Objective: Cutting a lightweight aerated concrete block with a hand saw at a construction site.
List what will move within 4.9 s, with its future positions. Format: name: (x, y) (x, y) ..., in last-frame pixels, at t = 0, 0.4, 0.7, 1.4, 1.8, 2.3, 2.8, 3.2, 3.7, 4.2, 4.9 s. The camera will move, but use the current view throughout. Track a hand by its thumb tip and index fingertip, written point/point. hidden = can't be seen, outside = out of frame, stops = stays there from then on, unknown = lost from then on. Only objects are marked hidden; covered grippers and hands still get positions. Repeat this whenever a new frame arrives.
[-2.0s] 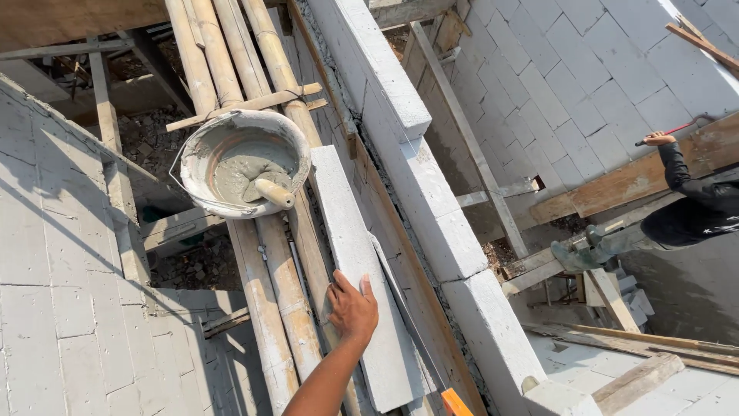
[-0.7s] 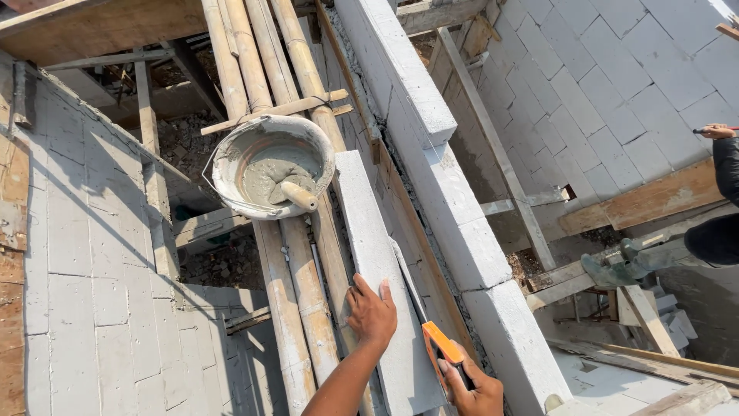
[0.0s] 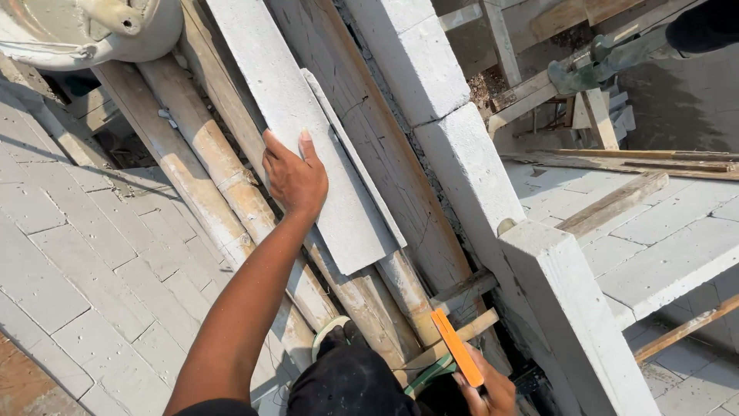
hand saw with orange handle: (440, 319) (431, 317) (400, 277) (436, 275) (418, 278) (339, 102) (342, 111) (395, 200) (397, 218) (398, 234) (376, 184)
left hand: (306, 135)/(267, 131) (306, 134)/(262, 131) (301, 127)/(256, 123) (305, 122)/(258, 119) (305, 120)/(260, 116) (306, 128)/(264, 125) (312, 127)/(274, 123) (316, 129)/(278, 125) (312, 135)/(273, 131) (305, 137)/(267, 132) (298, 119)/(256, 114)
right hand: (452, 358)/(463, 332) (448, 368)/(461, 339) (418, 334)/(426, 298) (450, 324)/(457, 283) (436, 342)/(445, 306) (344, 125)/(354, 106) (357, 124)/(357, 107) (422, 240)/(423, 208) (422, 261)/(425, 226) (427, 281)/(430, 249) (397, 259)/(407, 219)

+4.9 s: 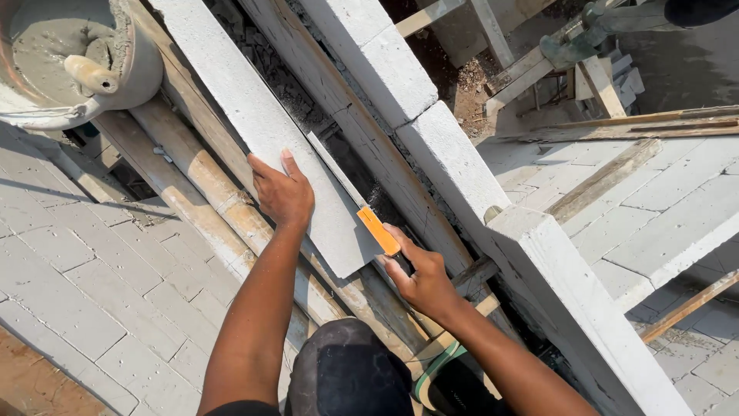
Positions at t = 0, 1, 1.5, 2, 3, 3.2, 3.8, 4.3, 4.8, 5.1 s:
hand saw with orange handle: (366, 216) (413, 286) (401, 273) (387, 259) (388, 194) (387, 222) (386, 236) (410, 270) (415, 282) (404, 284)
right hand: (398, 282)/(401, 244) (441, 360)/(445, 322) (419, 337)/(429, 298) (404, 309)/(409, 269) (416, 225)/(419, 202) (407, 266)/(417, 235) (401, 286)/(392, 233) (434, 323)/(420, 264) (448, 329)/(429, 288) (435, 343)/(426, 286)

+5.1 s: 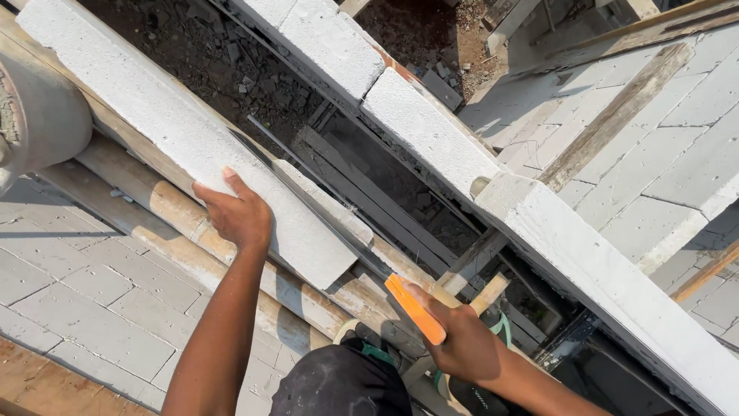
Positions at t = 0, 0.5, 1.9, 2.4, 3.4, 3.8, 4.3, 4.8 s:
hand saw with orange handle: (379, 270) (407, 283) (372, 252) (356, 257) (376, 279) (383, 284) (403, 298) (414, 303)
left hand: (226, 170)/(195, 183) (219, 168)/(185, 182) (209, 175)/(175, 190) (204, 178)/(170, 191) (218, 175)/(188, 188) (221, 175)/(190, 189) stops
right hand: (421, 326)/(403, 267) (459, 341)/(442, 288) (432, 319)/(416, 271) (389, 300)/(377, 251) (393, 329)/(386, 276) (403, 334)/(406, 284) (437, 357)/(439, 308) (459, 365)/(443, 309)

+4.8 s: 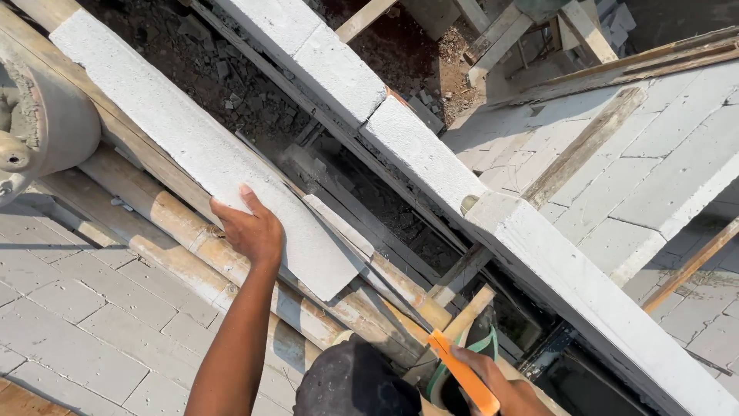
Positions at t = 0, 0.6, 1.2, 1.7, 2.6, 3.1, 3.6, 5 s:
hand saw with orange handle: (418, 325) (399, 285) (353, 253) (368, 265) (376, 275) (391, 291) (394, 298) (403, 297)
left hand: (248, 185)/(216, 196) (244, 190)/(213, 201) (241, 183)/(208, 196) (245, 179)/(210, 188) (244, 179)/(210, 189) (246, 182)/(214, 192) (233, 184)/(201, 196) (242, 180)/(209, 190)
right hand: (458, 388)/(445, 332) (442, 355)/(425, 310) (385, 306)/(365, 257) (409, 326)/(393, 278) (421, 330)/(410, 283) (436, 355)/(428, 309) (456, 379)/(433, 315) (468, 379)/(451, 322)

